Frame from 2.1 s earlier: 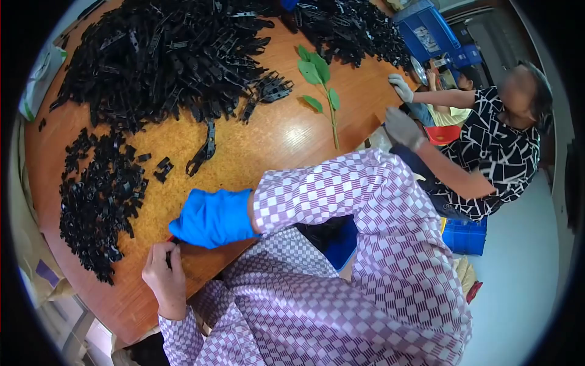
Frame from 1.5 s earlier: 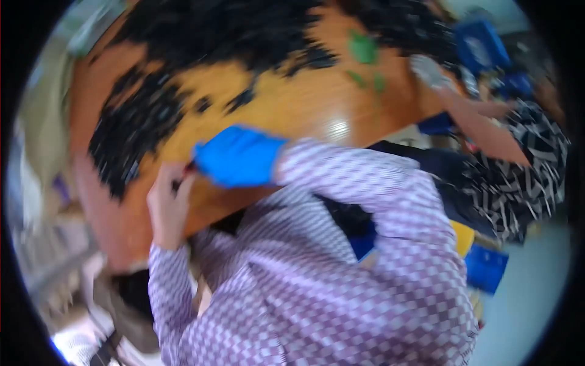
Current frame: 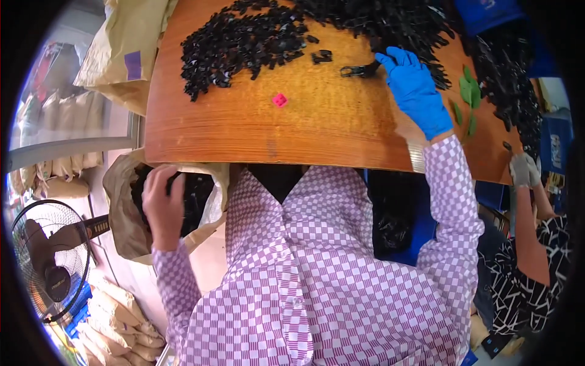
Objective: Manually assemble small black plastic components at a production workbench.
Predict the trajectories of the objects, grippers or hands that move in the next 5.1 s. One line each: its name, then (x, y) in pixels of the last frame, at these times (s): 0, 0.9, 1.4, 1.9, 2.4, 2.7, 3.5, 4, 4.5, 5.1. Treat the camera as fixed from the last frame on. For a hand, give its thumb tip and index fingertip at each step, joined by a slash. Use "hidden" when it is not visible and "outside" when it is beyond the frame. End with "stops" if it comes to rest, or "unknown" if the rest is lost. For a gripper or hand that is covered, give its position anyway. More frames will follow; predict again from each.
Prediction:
small pink block: (280, 100) (280, 100) (280, 100) (280, 100) (280, 100) (280, 100) (304, 112) hidden hidden (313, 115)
black plastic clip: (378, 49) (390, 71) (388, 79) (401, 84) (399, 108) (372, 116) (329, 113) (325, 119) (325, 120) (333, 125)
black plastic clip: (358, 70) (372, 51) (362, 52) (360, 76) (353, 49) stops
small black spring piece: hidden hidden hidden hidden hidden (301, 81) (312, 111) (314, 117) (314, 118) (319, 121)
left hand: (177, 176)/(173, 169) (314, 69)/(305, 59) (363, 65)/(351, 49) (348, 51)/(357, 66) (306, 69)/(294, 65) (304, 88)/(296, 81) (311, 119)/(309, 109) (309, 123)/(308, 119) (308, 123)/(307, 117) (310, 126)/(308, 123)
right hand: (390, 74)/(384, 52) (389, 82)/(381, 73) (399, 77)/(389, 65) (414, 89)/(396, 67) (401, 107)/(382, 100) (367, 123)/(366, 111) (330, 124)/(331, 104) (326, 129)/(328, 109) (330, 128)/(334, 114) (337, 139)/(335, 119)

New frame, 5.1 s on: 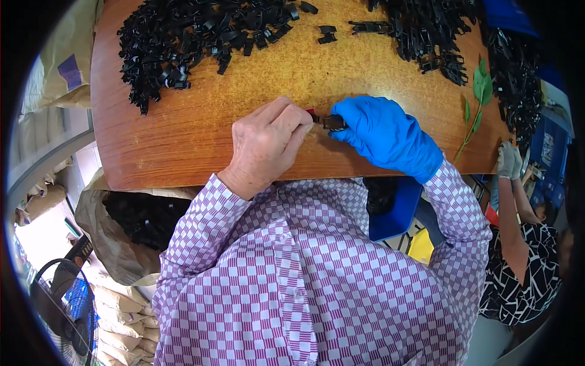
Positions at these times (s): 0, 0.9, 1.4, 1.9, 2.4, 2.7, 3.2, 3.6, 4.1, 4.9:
small pink block: (310, 113) (305, 105) (302, 101) (302, 101) (302, 101) (302, 101) (302, 101) (302, 101) (302, 101) (293, 96)
black plastic clip: (334, 122) (325, 120) (315, 118) (327, 125) (324, 79) (301, 58) hidden hidden hidden hidden
black plastic clip: (368, 27) (368, 27) (368, 27) (368, 27) (368, 27) (368, 27) (380, 44) (371, 85) (372, 92) (369, 98)
black plastic clip: hidden hidden hidden hidden hidden hidden (348, 7) (360, 15) stops
small black spring piece: (316, 119) (303, 117) (296, 116) hidden hidden hidden hidden hidden hidden hidden
small black spring piece: hidden hidden hidden hidden hidden hidden hidden (310, 67) (306, 62) (296, 91)
left hand: (304, 124)/(302, 122) (305, 126)/(307, 125) (286, 121)/(286, 104) (311, 111)/(328, 110) (324, 67)/(331, 71) (305, 18)/(307, 29) (302, 50)/(301, 42) (292, 58)/(315, 57) (298, 57)/(282, 50) (297, 98)/(289, 86)
right hand: (337, 139)/(337, 114) (346, 124)/(348, 121) (321, 140)/(323, 110) (326, 133)/(332, 81) (319, 97)/(324, 28) (370, 33)/outside (367, 53)/(360, 19) (379, 94)/(376, 78) (375, 104)/(373, 83) (361, 105)/(367, 90)

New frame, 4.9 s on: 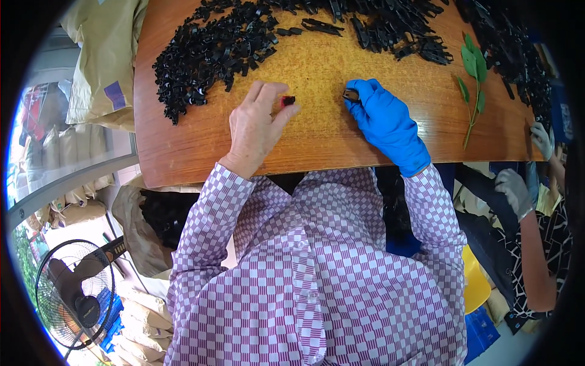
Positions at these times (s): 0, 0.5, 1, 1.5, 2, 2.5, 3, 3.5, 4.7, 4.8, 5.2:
small pink block: (282, 102) (292, 111) hidden hidden hidden (286, 109) stops
black plastic clip: hidden hidden hidden hidden hidden hidden (291, 191) (208, 214) hidden hidden hidden
black plastic clip: (351, 94) (311, 111) (306, 113) (301, 113) (292, 113) (299, 133) (308, 164) (203, 189) hidden hidden hidden
black plastic clip: (322, 27) (322, 27) (322, 27) (322, 27) (322, 27) (322, 27) (322, 27) (322, 27) (344, 57) (343, 73) (340, 107)
small black spring piece: (289, 100) (297, 112) (298, 113) hidden hidden hidden hidden hidden hidden hidden hidden
small black spring piece: hidden hidden hidden hidden hidden hidden hidden hidden (291, 50) (272, 77) (247, 122)
left hand: (291, 105)/(283, 97) (290, 121)/(286, 115) (293, 121)/(288, 116) (292, 122)/(287, 121) (283, 121)/(279, 118) (285, 123)/(286, 123) (287, 144)/(302, 157) (181, 182)/(191, 178) (287, 59)/(289, 48) (271, 85)/(268, 76) (247, 125)/(240, 119)
right hand: (351, 105)/(351, 89) (315, 121)/(314, 102) (313, 124)/(315, 109) (316, 122)/(319, 111) (301, 122)/(312, 115) (304, 145)/(297, 113) (303, 162)/(293, 119) (303, 149)/(289, 107) (344, 69)/(336, 52) (341, 85)/(332, 69) (334, 117)/(332, 102)

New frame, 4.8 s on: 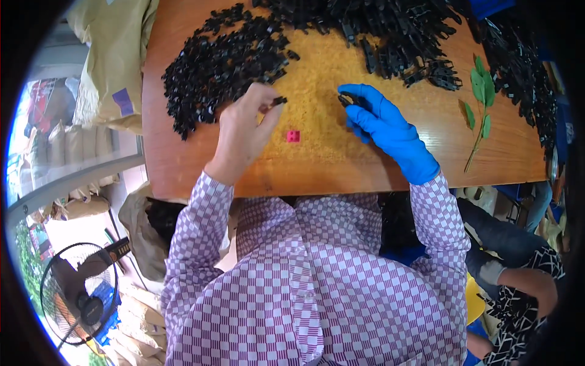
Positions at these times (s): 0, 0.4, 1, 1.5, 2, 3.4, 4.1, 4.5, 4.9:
small pink block: (292, 136) (292, 136) (288, 134) hidden hidden (278, 140) stops
black plastic clip: (350, 101) (346, 133) (342, 147) (316, 137) (310, 138) (316, 170) (340, 178) (319, 170) (308, 165)
small black spring piece: (280, 101) (254, 142) (297, 128) (300, 134) (300, 138) hidden hidden hidden hidden
left hand: (279, 108)/(276, 99) (254, 145)/(248, 139) (298, 134)/(292, 126) (297, 142)/(295, 138) (296, 145)/(294, 140) (297, 163)/(308, 156) (329, 164)/(345, 168) (299, 159)/(321, 157) (287, 156)/(313, 149)
right hand: (347, 112)/(340, 93) (339, 143)/(338, 127) (338, 156)/(337, 138) (317, 147)/(319, 128) (318, 144)/(316, 129) (327, 179)/(321, 144) (346, 182)/(337, 147) (323, 174)/(316, 135) (317, 171)/(309, 131)

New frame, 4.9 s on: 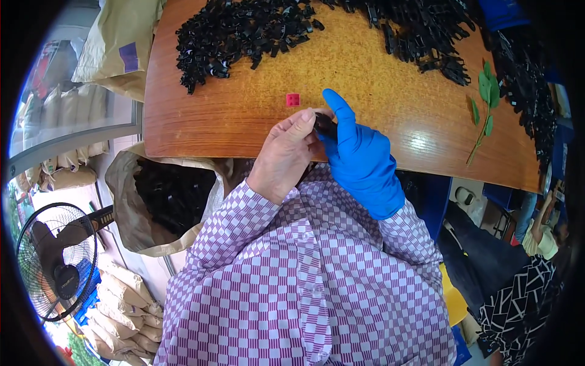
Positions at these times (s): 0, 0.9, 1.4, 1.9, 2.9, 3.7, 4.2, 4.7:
black plastic clip: (324, 126) hidden hidden hidden hidden hidden hidden (304, 178)
black plastic clip: hidden hidden (448, 74) (453, 79) (314, 106) (307, 108) (305, 109) (331, 139)
small black spring piece: hidden hidden (271, 86) (280, 83) (300, 106) (301, 109) (287, 107) hidden
left hand: (304, 114)/(329, 113) (253, 69)/(250, 72) (258, 81)/(260, 72) (278, 91)/(279, 82) (291, 112)/(289, 110) (297, 116)/(290, 111) (280, 116)/(281, 109) (319, 129)/(331, 134)
right hand: (329, 138)/(329, 93) (430, 92)/(439, 71) (446, 79)/(450, 66) (447, 80)/(448, 69) (318, 118)/(321, 99) (328, 111)/(331, 104) (314, 125)/(321, 113) (332, 150)/(332, 109)

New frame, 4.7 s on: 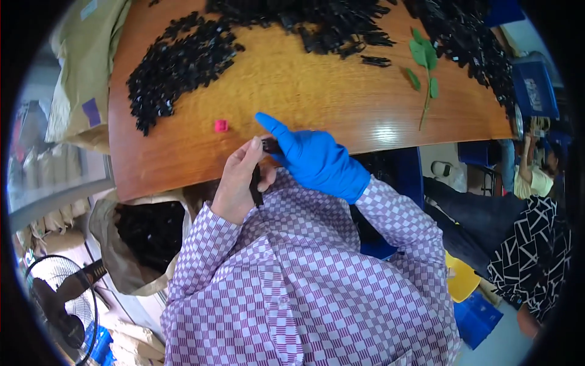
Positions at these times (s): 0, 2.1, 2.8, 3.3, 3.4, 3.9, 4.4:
black plastic clip: (271, 145) hidden hidden hidden hidden (237, 187) (233, 209)
black plastic clip: (376, 61) (252, 118) (241, 123) (237, 122) (236, 121) (252, 147) (235, 181)
small black spring piece: hidden (233, 126) (235, 127) (236, 122) (234, 123) (243, 145) hidden
left hand: (256, 139)/(270, 141) (231, 132)/(227, 130) (232, 133)/(227, 131) (233, 129)/(227, 128) (229, 130)/(224, 128) (232, 146)/(244, 141) (224, 168)/(235, 166)
right hand: (276, 156)/(263, 118) (266, 127)/(263, 112) (261, 127)/(264, 116) (258, 120)/(264, 113) (258, 122)/(264, 114) (265, 154)/(247, 118) (247, 187)/(221, 151)

